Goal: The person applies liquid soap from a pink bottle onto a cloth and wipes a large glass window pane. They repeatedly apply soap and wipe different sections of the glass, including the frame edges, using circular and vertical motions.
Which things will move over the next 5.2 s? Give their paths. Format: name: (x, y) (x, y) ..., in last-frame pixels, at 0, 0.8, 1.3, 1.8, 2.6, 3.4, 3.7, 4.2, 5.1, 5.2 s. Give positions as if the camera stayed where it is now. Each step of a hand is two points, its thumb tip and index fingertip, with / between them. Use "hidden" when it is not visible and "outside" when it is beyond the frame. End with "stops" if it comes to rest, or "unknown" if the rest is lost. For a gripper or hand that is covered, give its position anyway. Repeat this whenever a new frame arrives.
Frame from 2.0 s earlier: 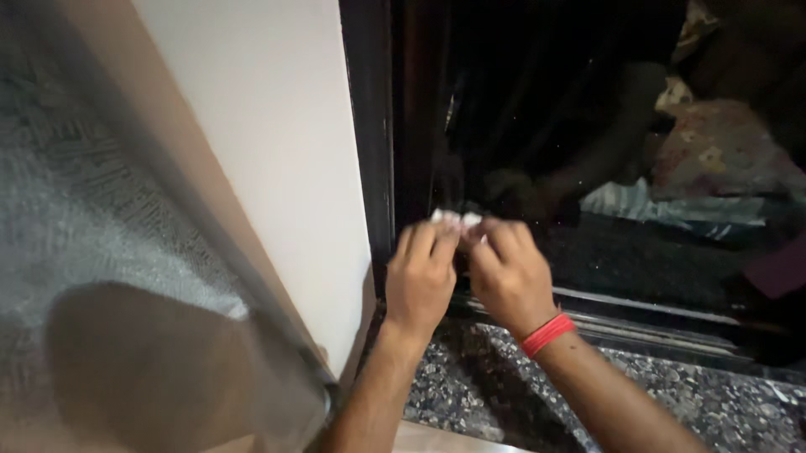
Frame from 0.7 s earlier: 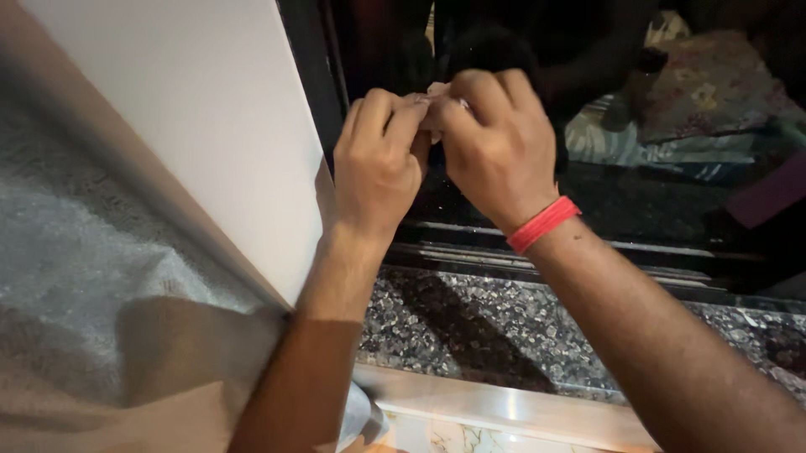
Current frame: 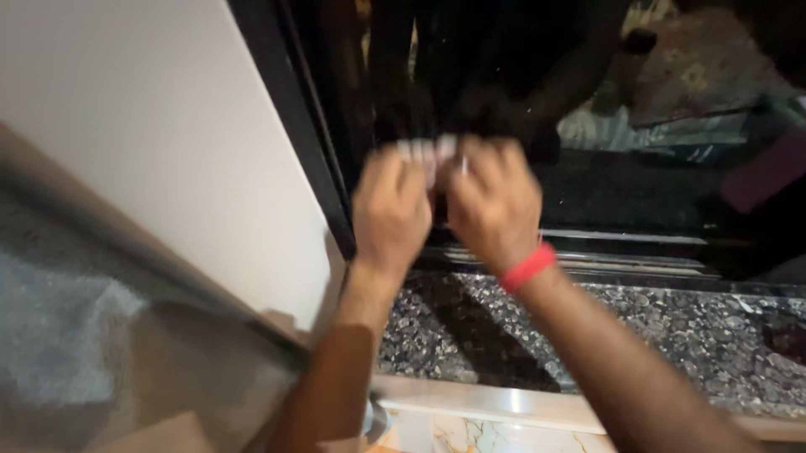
crumpled white and pink cloth: (435, 155) (518, 190) (534, 221) (562, 242) (733, 173) outside (729, 248) (681, 274) outside outside
left hand: (422, 166)/(426, 160) (502, 198)/(505, 185) (530, 218)/(529, 214) (556, 250)/(562, 242) (690, 189)/(709, 184) (786, 213)/(800, 206) (714, 260)/(723, 250) (667, 286)/(672, 269) outside outside
right hand: (458, 175)/(451, 171) (524, 205)/(529, 203) (548, 227)/(546, 220) (571, 252)/(576, 248) (740, 196)/(749, 187) outside (747, 271)/(741, 259) (707, 282)/(703, 265) outside outside

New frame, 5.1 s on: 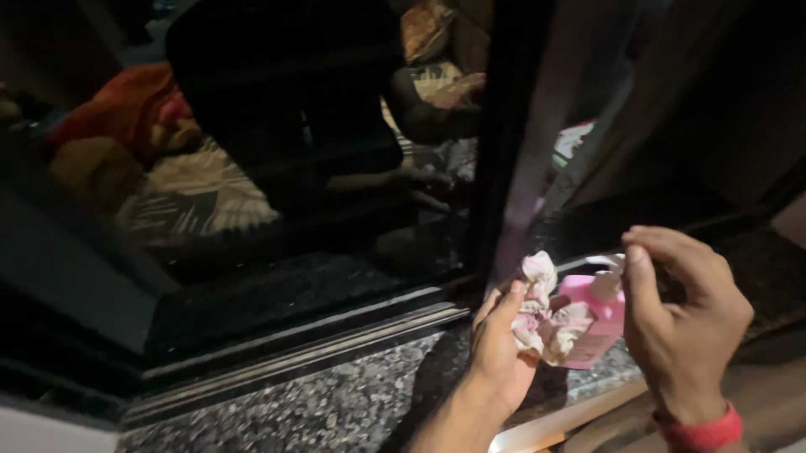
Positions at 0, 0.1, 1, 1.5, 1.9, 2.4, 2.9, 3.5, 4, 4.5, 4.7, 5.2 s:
crumpled white and pink cloth: (545, 315) (559, 301) (554, 261) (562, 261) (557, 261) (553, 260) (478, 300) hidden hidden hidden hidden hidden
left hand: (515, 284)/(531, 273) (525, 274)/(544, 264) (521, 237)/(535, 237) (530, 234)/(541, 232) (527, 232)/(540, 231) (517, 228)/(535, 230) (514, 279)/(480, 297) unknown
right hand: (629, 248)/(631, 240) (637, 238)/(632, 226) (616, 249)/(588, 260) (614, 246)/(593, 267) (605, 249)/(585, 270) (639, 247)/(611, 246) (516, 219)/(464, 249) unknown

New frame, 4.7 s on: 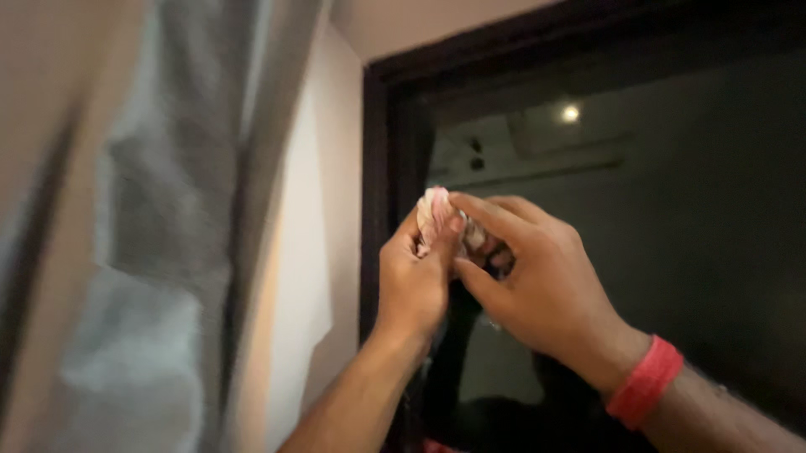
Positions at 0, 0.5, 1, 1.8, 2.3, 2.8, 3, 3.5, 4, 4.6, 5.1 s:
crumpled white and pink cloth: (445, 224) (536, 183) (695, 69) (426, 113) (441, 120) (433, 104) (438, 110) (444, 144) (470, 128) (467, 194) (477, 161)
left hand: (459, 216)/(467, 215) (532, 205)/(529, 191) (443, 217)/(413, 173) (422, 194)/(417, 164) (421, 195)/(416, 169) (419, 198)/(413, 168) (424, 195)/(415, 171) (422, 194)/(417, 169) (421, 193)/(420, 170) (419, 203)/(420, 185) (413, 209)/(417, 183)
right hand: (459, 267)/(453, 197) (572, 205)/(540, 163) (688, 74)/(716, 66) (431, 127)/(425, 111) (455, 134)/(438, 126) (437, 117)/(433, 104) (453, 115)/(441, 105) (465, 148)/(457, 134) (476, 159)/(455, 142) (496, 235)/(474, 206) (505, 185)/(513, 177)

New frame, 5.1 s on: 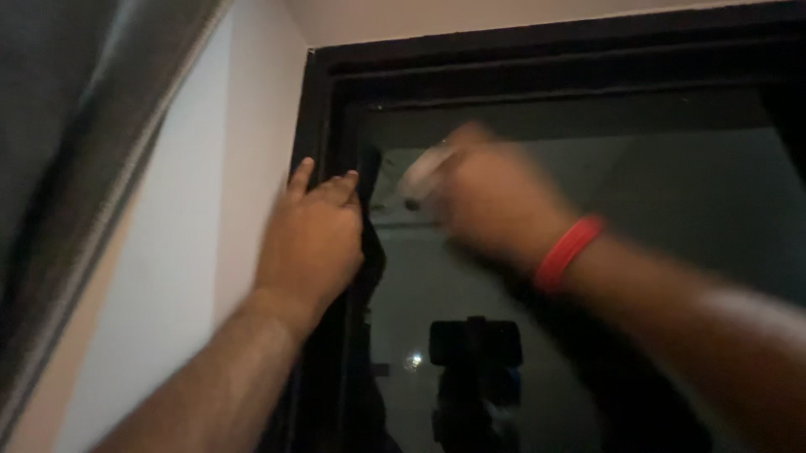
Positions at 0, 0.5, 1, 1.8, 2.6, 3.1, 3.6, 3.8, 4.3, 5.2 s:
crumpled white and pink cloth: (427, 176) (392, 254) (417, 231) (440, 215) (580, 118) (639, 74) (609, 83) (669, 86) (665, 86) (680, 126)
left hand: (347, 221)/(355, 191) (366, 255)/(400, 209) (390, 325)/(410, 211) (378, 373)/(415, 234) (387, 346)/(418, 214) (482, 214)/(476, 129) (485, 145)/(475, 89) (492, 147)/(480, 98) (566, 120)/(519, 60) (655, 182)/(621, 76)
right hand: (455, 207)/(464, 200) (414, 260)/(407, 251) (448, 246)/(429, 237) (471, 233)/(461, 218) (587, 140)/(596, 124) (641, 84)/(644, 71) (640, 100)/(624, 78) (697, 99)/(693, 84) (697, 95)/(691, 74) (688, 128)/(702, 120)

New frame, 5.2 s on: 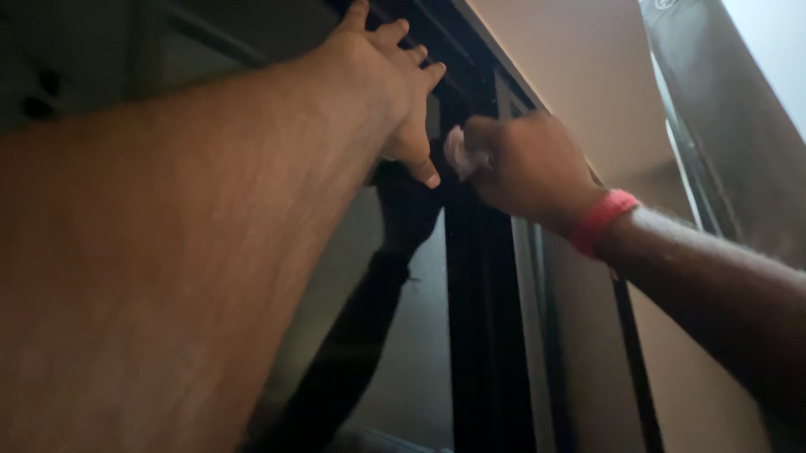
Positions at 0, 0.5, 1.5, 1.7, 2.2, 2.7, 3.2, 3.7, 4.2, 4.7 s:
crumpled white and pink cloth: (462, 151) (507, 121) (477, 159) (473, 144) (484, 255) (454, 259) (467, 245) (468, 219) (458, 220) (462, 264)
left hand: (429, 191)/(438, 80) (411, 138)/(418, 44) (435, 138)/(436, 80) (423, 128)/(423, 64) (413, 192)/(426, 137) (413, 232)/(427, 174) (413, 320)/(432, 273) (409, 395)/(422, 310) (408, 393)/(424, 325) (410, 398)/(437, 309)
right hand: (468, 155)/(476, 155) (520, 127)/(517, 120) (499, 179)/(491, 160) (492, 150)/(485, 130) (519, 281)/(493, 247) (484, 285)/(470, 261) (489, 273)/(483, 247) (484, 243)/(477, 223) (471, 241)/(466, 217) (476, 279)/(462, 259)

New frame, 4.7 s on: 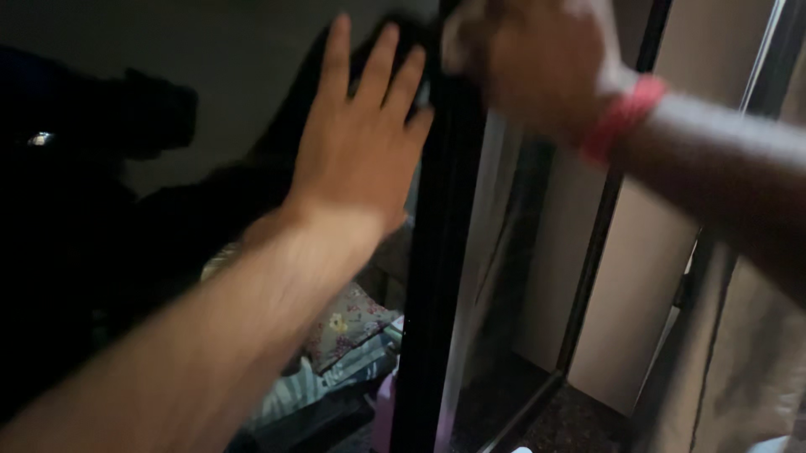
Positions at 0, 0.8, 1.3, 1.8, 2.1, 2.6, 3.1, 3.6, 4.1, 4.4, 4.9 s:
crumpled white and pink cloth: (458, 43) (448, 99) (437, 137) (432, 174) (412, 315) (398, 311) (413, 296) (406, 305) (396, 397) outside outside
left hand: (396, 196)/(425, 103) (383, 243)/(407, 165) (375, 265)/(394, 179) (364, 285)/(401, 216) (372, 351)/(389, 298) (337, 375)/(358, 318) (369, 359)/(384, 307) (348, 370)/(379, 322) (368, 450)/(373, 406) outside outside
right hand: (474, 63)/(459, 35) (463, 132)/(450, 109) (456, 169)/(445, 142) (449, 193)/(435, 167) (428, 351)/(425, 339) (419, 330)/(412, 321) (434, 317)/(428, 312) (425, 332)/(420, 330) (410, 420)/(411, 405) outside outside

